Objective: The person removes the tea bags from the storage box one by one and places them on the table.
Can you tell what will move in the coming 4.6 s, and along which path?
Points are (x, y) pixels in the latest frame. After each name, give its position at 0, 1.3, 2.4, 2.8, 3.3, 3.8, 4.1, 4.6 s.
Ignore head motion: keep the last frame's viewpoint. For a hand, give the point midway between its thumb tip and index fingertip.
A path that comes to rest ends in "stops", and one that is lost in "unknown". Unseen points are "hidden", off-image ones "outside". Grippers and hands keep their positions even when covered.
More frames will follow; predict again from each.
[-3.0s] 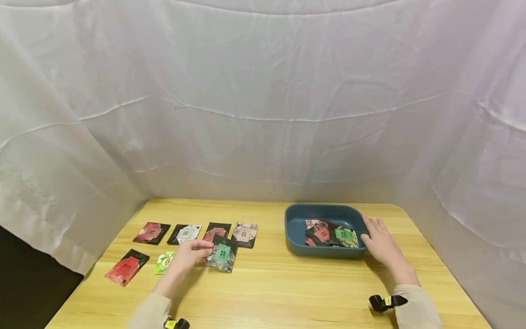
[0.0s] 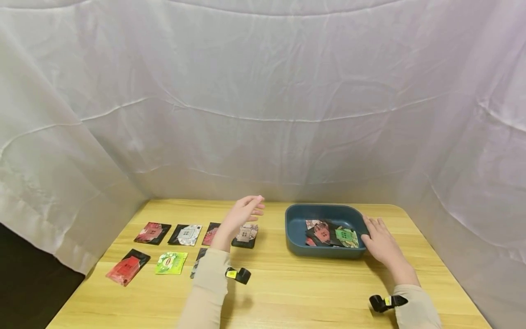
black tea bag with green label: (344, 236) (344, 236) (344, 235) (336, 228) (324, 222) (311, 224) (301, 226) (271, 234)
left hand: (265, 199) (329, 220) (335, 224) (327, 215) (311, 211) (299, 218) (288, 221) (260, 232)

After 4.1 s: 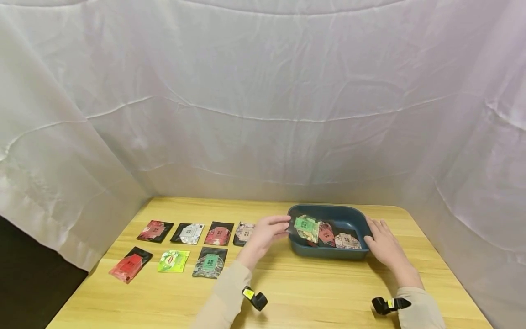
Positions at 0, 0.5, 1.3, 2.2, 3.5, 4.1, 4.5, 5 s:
black tea bag with green label: (304, 227) (274, 235) (248, 260) stops
left hand: (291, 221) (262, 232) (237, 255) (228, 248) (266, 216) (301, 212) (319, 218) (324, 222)

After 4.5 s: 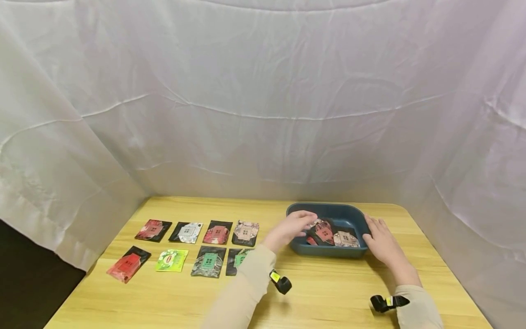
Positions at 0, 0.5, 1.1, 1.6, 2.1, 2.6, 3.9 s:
black tea bag with pinkish-red label: (323, 232) (323, 232) (325, 231) (327, 230) (326, 228) (322, 224) (248, 197)
left hand: (318, 216) (323, 221) (323, 221) (327, 221) (325, 217) (316, 215) (238, 195)

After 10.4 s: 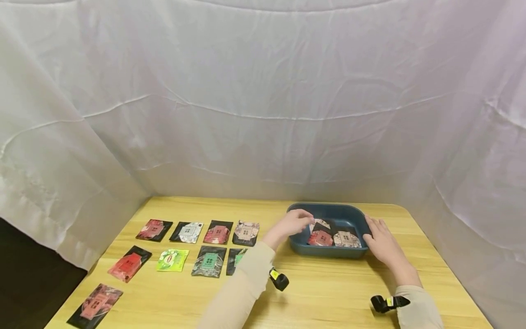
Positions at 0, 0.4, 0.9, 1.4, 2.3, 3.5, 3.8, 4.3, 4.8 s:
black and red tea bag: (321, 237) (321, 237) (321, 237) (321, 237) (324, 236) (320, 227) (313, 221) (292, 220) (261, 230)
left hand: (315, 219) (323, 227) (324, 229) (321, 232) (318, 230) (317, 222) (309, 219) (286, 218) (254, 229)

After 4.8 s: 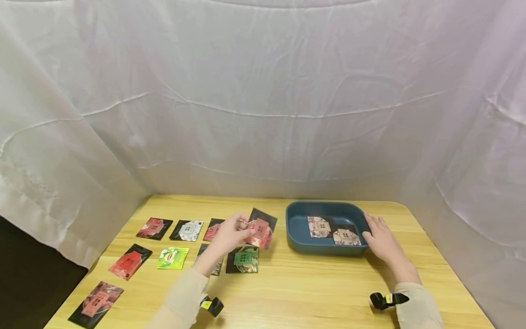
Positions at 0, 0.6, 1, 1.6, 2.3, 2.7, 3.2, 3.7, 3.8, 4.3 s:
black and red tea bag: (260, 228) (213, 249) (183, 266) (154, 294) (149, 299) stops
left hand: (254, 227) (207, 246) (176, 264) (147, 293) (137, 292) (137, 277) (162, 253) (207, 232) (215, 228) (253, 217)

